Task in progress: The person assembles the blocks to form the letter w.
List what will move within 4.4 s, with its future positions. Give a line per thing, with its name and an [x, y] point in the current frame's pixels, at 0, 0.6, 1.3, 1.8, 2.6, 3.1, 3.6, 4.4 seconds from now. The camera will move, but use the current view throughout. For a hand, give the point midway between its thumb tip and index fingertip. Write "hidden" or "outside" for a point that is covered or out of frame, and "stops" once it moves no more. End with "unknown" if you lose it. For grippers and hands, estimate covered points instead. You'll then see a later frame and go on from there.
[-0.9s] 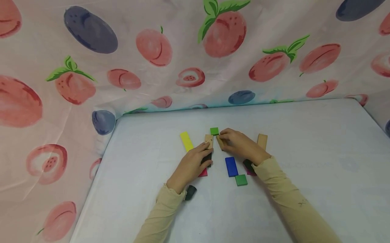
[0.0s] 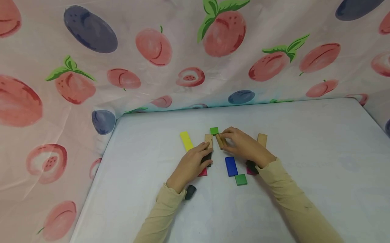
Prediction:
blue rectangular block: [231, 166] [231, 166] [231, 166] [231, 166] [231, 166] [229, 161] [228, 158] [228, 156]
right hand: [222, 143] [229, 150] [230, 163] [231, 166] [230, 166] [229, 162] [228, 158] [229, 157]

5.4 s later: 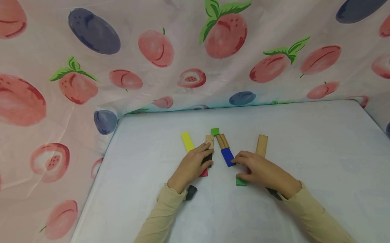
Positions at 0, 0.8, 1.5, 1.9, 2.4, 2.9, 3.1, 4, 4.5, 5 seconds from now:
green square block: [241, 181] [241, 180] [239, 176] [237, 172] stops
magenta rectangular block: [252, 168] [252, 168] [252, 168] [252, 168] [252, 168] [252, 168] [252, 168] [253, 167] [252, 166] [248, 160]
right hand: [235, 170] [241, 179] [240, 177] [238, 173] [238, 171] [241, 170] [244, 169] [251, 170] [250, 169] [247, 164]

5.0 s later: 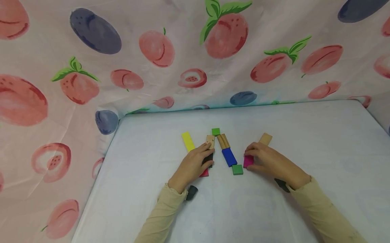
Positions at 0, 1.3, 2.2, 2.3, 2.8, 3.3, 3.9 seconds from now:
plain tan wooden block: [264, 141] [265, 140] [261, 145] [261, 145] [260, 145] [255, 142] hidden
right hand: [248, 164] [244, 160] [257, 149] [259, 149] [258, 147] [255, 144] unknown

